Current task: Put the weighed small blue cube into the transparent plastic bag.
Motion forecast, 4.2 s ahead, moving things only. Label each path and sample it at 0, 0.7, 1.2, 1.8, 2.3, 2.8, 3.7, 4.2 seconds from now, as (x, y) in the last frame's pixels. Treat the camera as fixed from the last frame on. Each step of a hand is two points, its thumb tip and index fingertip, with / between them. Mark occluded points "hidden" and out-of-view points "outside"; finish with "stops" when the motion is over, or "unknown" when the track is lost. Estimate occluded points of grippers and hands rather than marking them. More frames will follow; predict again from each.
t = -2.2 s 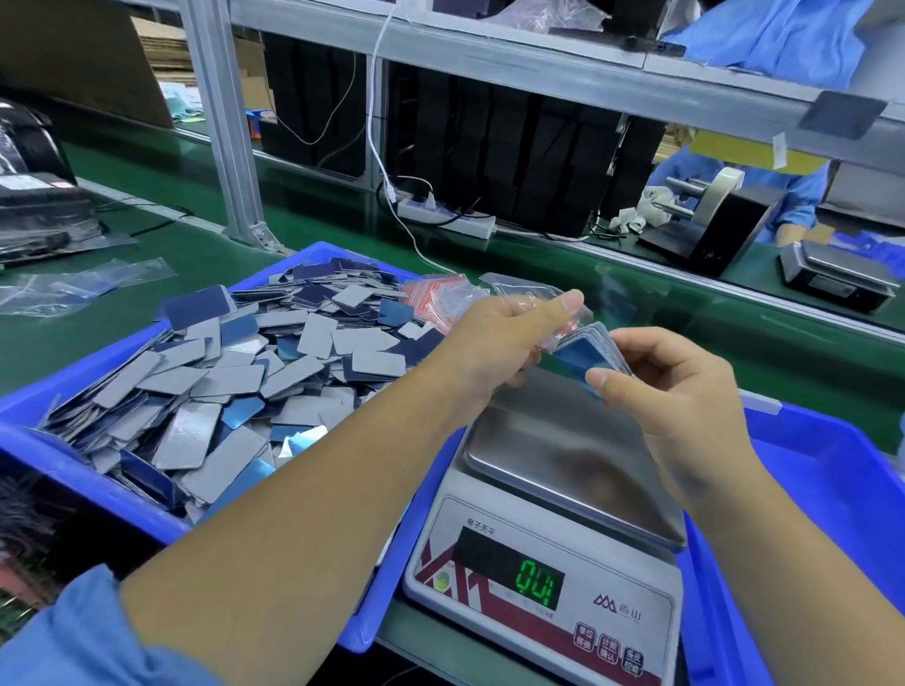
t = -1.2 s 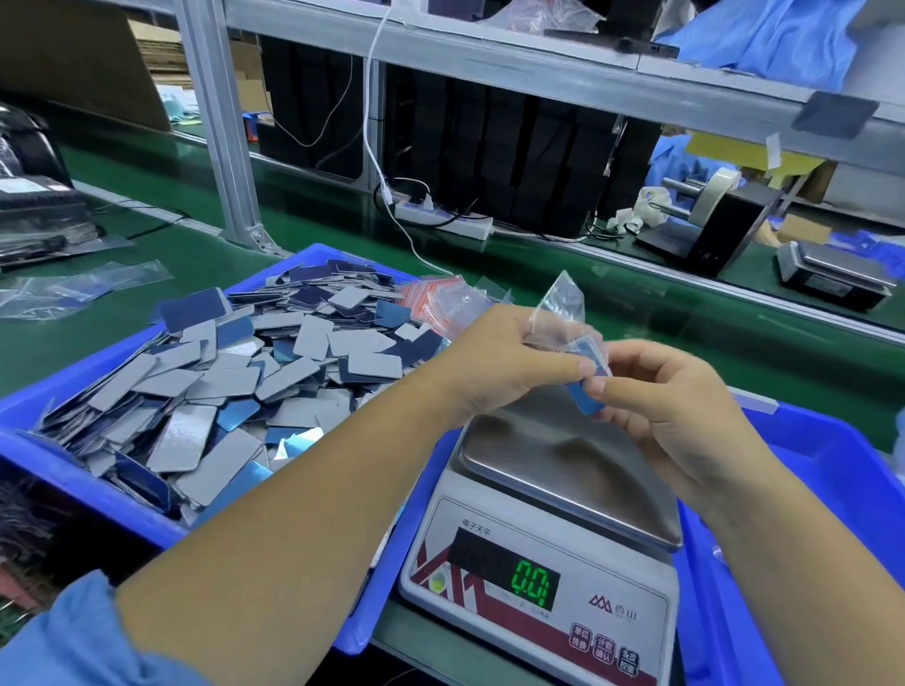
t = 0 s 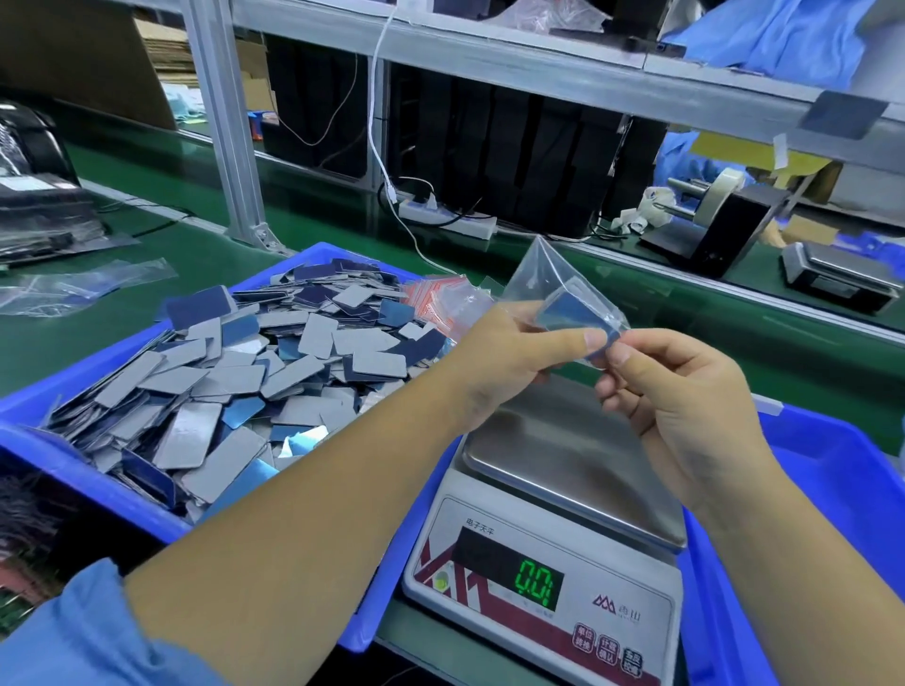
stack of small blue plates: (575, 320) (572, 377) (571, 397) (569, 393) (576, 407) (576, 411) (581, 423) (580, 432)
small transparent zip bag: (563, 294) (579, 361) (571, 386) (571, 380) (576, 395) (576, 401) (582, 409) (577, 424)
left hand: (600, 344)/(604, 341) (592, 364)/(599, 322) (578, 362)/(586, 351) (566, 351)/(555, 349) (583, 364)/(578, 362) (592, 370)/(587, 371) (575, 370)/(571, 370) (543, 334)/(550, 347)
right hand: (607, 354)/(606, 345) (599, 354)/(605, 356) (601, 363)/(606, 374) (610, 360)/(635, 352) (605, 370)/(622, 365) (591, 372)/(617, 368) (605, 384)/(632, 365) (599, 383)/(603, 384)

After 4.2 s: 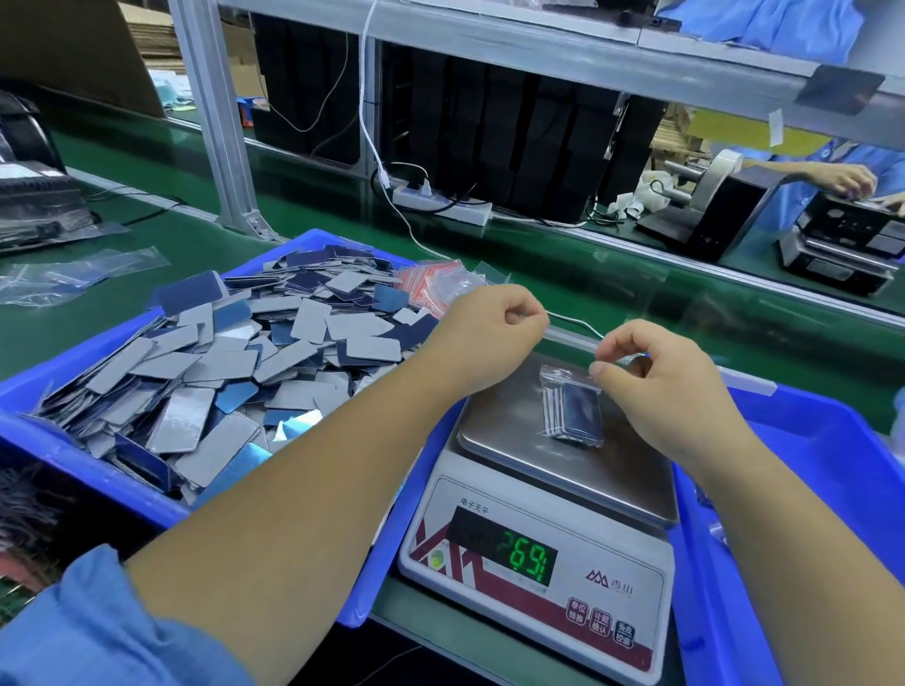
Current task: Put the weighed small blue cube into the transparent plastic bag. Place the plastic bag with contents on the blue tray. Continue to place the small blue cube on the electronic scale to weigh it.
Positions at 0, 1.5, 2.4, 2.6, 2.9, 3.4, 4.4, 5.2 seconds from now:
stack of small blue plates: (574, 413) (755, 398) (733, 542) (733, 542) hidden hidden hidden hidden
small transparent zip bag: (571, 405) (754, 395) (730, 535) (730, 535) hidden hidden hidden hidden
bunch of small blue and grey plates: hidden hidden hidden hidden hidden hidden (402, 301) (578, 342)
left hand: (537, 315)/(544, 329) (545, 320)/(549, 338) (407, 210)/(421, 240) (391, 223)/(403, 257) (387, 219)/(403, 252) (385, 218)/(398, 247) (376, 207)/(413, 244) (550, 389)/(530, 371)
right hand: (594, 364)/(597, 365) (741, 412)/(744, 408) (419, 395)/(414, 376) (407, 389)/(386, 340) (407, 372)/(359, 334) (399, 340)/(350, 321) (411, 297)/(406, 284) (592, 341)/(610, 295)

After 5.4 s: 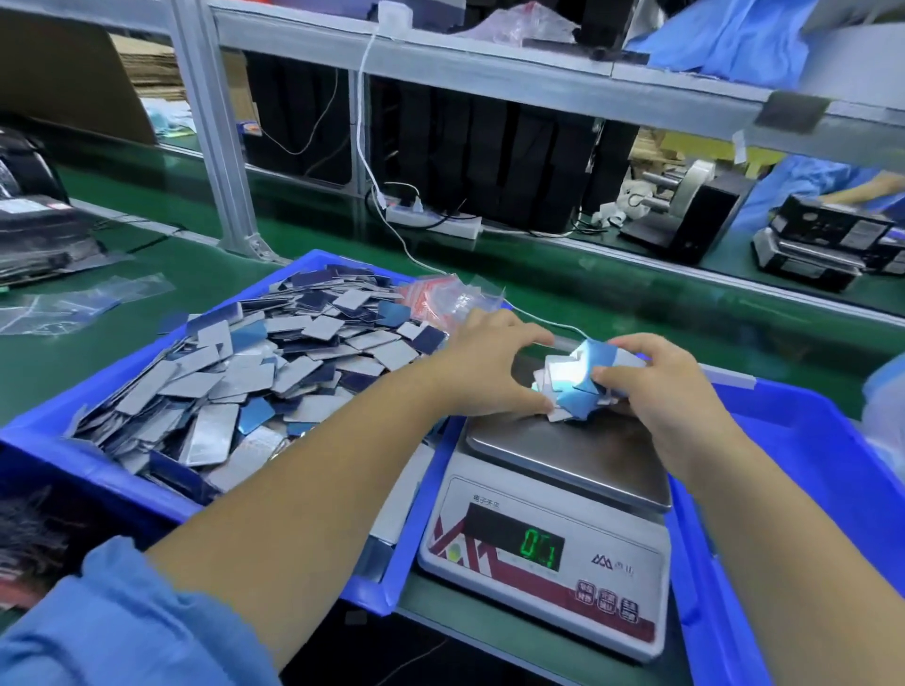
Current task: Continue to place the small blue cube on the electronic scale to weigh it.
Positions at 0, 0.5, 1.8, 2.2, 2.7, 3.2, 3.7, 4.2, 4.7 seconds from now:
bunch of small blue and grey plates: (577, 379) (569, 407) (581, 410) (581, 410) (581, 410) (581, 410) (581, 410) (581, 410) (587, 424)
left hand: (553, 401)/(555, 343) (554, 394)/(557, 371) (502, 339)/(525, 347) (538, 360)/(558, 343) (560, 404)/(571, 384) (586, 404)/(578, 404) (448, 318)/(422, 334) (574, 396)/(580, 364) (591, 487)/(598, 411)
right hand: (590, 373)/(594, 352) (592, 399)/(614, 424) (618, 366)/(606, 371) (605, 374)/(579, 363) (610, 396)/(573, 392) (609, 395)/(580, 372) (614, 391)/(594, 382) (596, 427)/(584, 395) (597, 452)/(584, 400)

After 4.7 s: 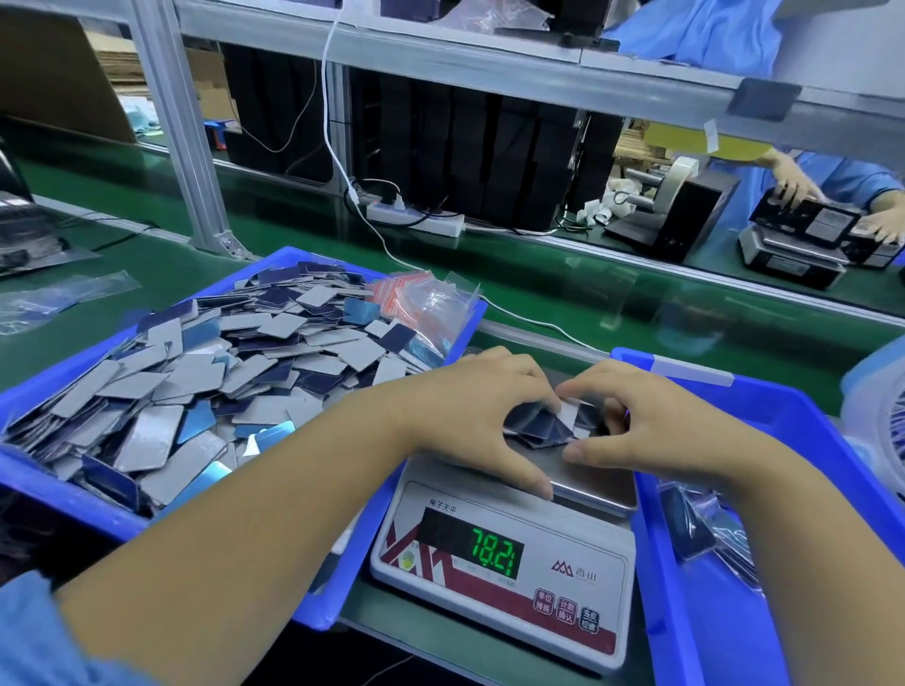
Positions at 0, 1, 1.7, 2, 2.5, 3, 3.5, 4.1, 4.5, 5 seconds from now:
bunch of small blue and grey plates: (549, 421) (547, 386) (548, 381) (556, 384) (536, 367) (531, 371) (536, 375) (547, 385) (543, 383) (554, 384)
left hand: (553, 488)/(564, 408) (535, 387)/(535, 369) (529, 393)/(547, 352) (531, 399)/(558, 355) (525, 383)/(538, 364) (527, 382)/(535, 365) (522, 386)/(529, 337) (520, 401)/(550, 372) (523, 398)/(515, 353) (534, 407)/(523, 335)
right hand: (560, 452)/(549, 397) (545, 406)/(563, 415) (533, 410)/(544, 379) (530, 411)/(548, 370) (603, 382)/(585, 367) (565, 441)/(570, 418) (569, 411)/(577, 396) (534, 410)/(545, 386) (520, 405)/(534, 385) (534, 412)/(547, 389)

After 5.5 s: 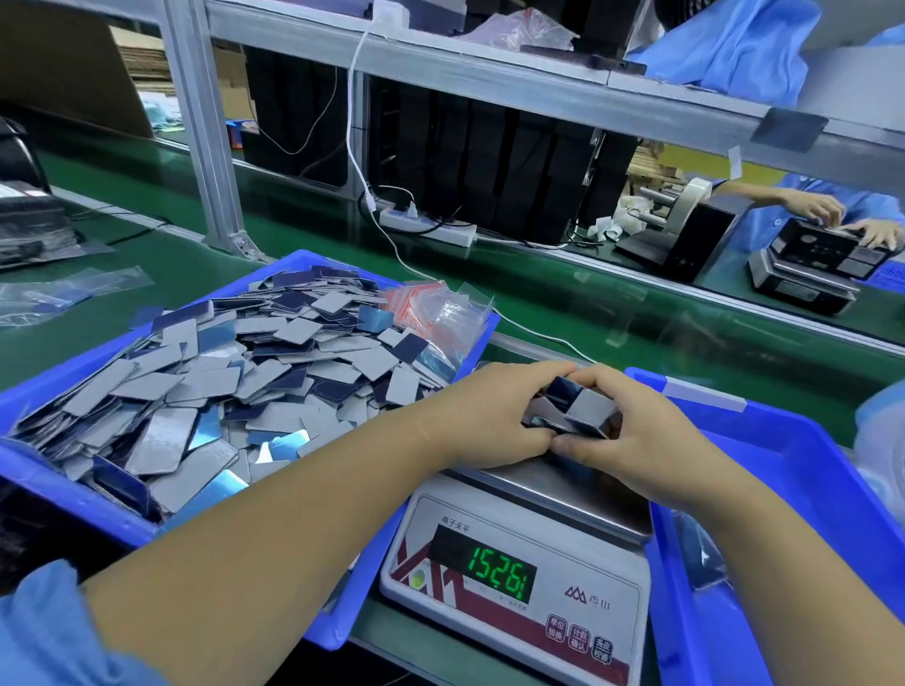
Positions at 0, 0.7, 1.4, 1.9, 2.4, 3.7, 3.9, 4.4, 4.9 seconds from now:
bunch of small blue and grey plates: (570, 410) (574, 409) (549, 401) (563, 397) (556, 408) (554, 410) (554, 410) (550, 410) (569, 401)
left hand: (550, 428)/(586, 366) (549, 413)/(561, 403) (528, 399)/(548, 399) (533, 409)/(551, 339) (537, 410)/(559, 371) (530, 412)/(555, 364) (530, 410)/(559, 363) (522, 409)/(562, 355) (542, 423)/(598, 345)
right hand: (548, 441)/(551, 392) (602, 403)/(603, 391) (677, 374)/(694, 373) (599, 384)/(613, 389) (568, 399)/(558, 399) (577, 381)/(572, 398) (573, 383)/(569, 405) (552, 419)/(540, 386) (559, 412)/(541, 376)

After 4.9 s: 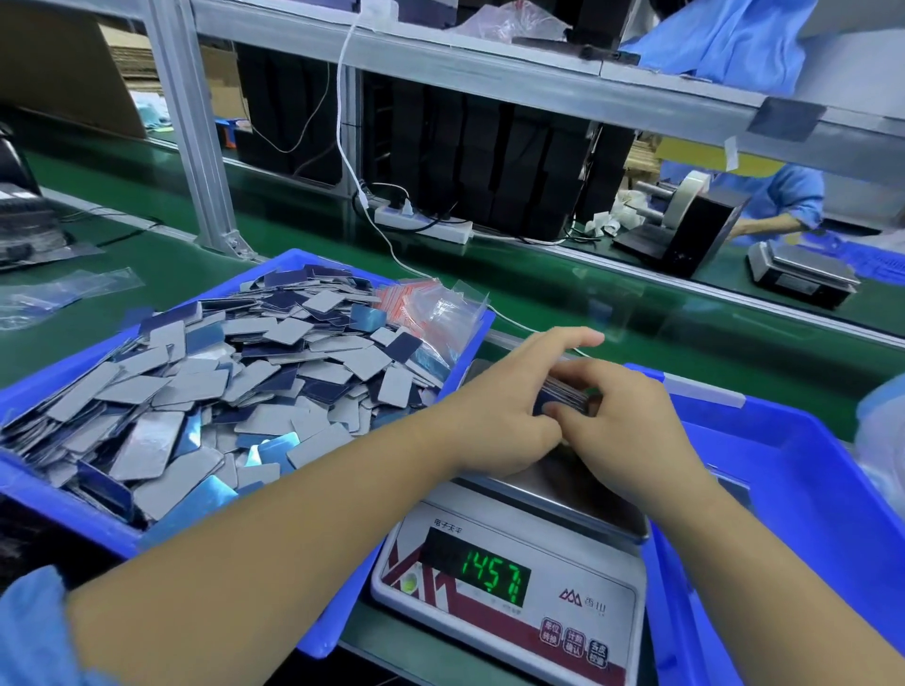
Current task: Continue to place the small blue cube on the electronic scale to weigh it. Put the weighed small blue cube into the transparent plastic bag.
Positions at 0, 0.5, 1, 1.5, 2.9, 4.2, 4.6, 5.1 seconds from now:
bunch of small blue and grey plates: (563, 399) (564, 408) (573, 410) (560, 404) (546, 425) (543, 432) (539, 432) (542, 413)
small transparent zip bag: hidden hidden hidden hidden (552, 329) (487, 332) (489, 323) (475, 315)
left hand: (535, 422)/(591, 342) (524, 438)/(549, 364) (537, 445)/(582, 379) (520, 386)/(552, 322) (529, 349)/(518, 301) (533, 361)/(516, 392) (507, 369)/(519, 369) (515, 323)/(482, 362)
right hand: (553, 410)/(534, 374) (552, 421)/(537, 386) (560, 422)/(565, 371) (563, 413)/(576, 373) (552, 378)/(553, 362) (542, 428)/(567, 435) (535, 444)/(541, 416) (535, 425)/(547, 416)

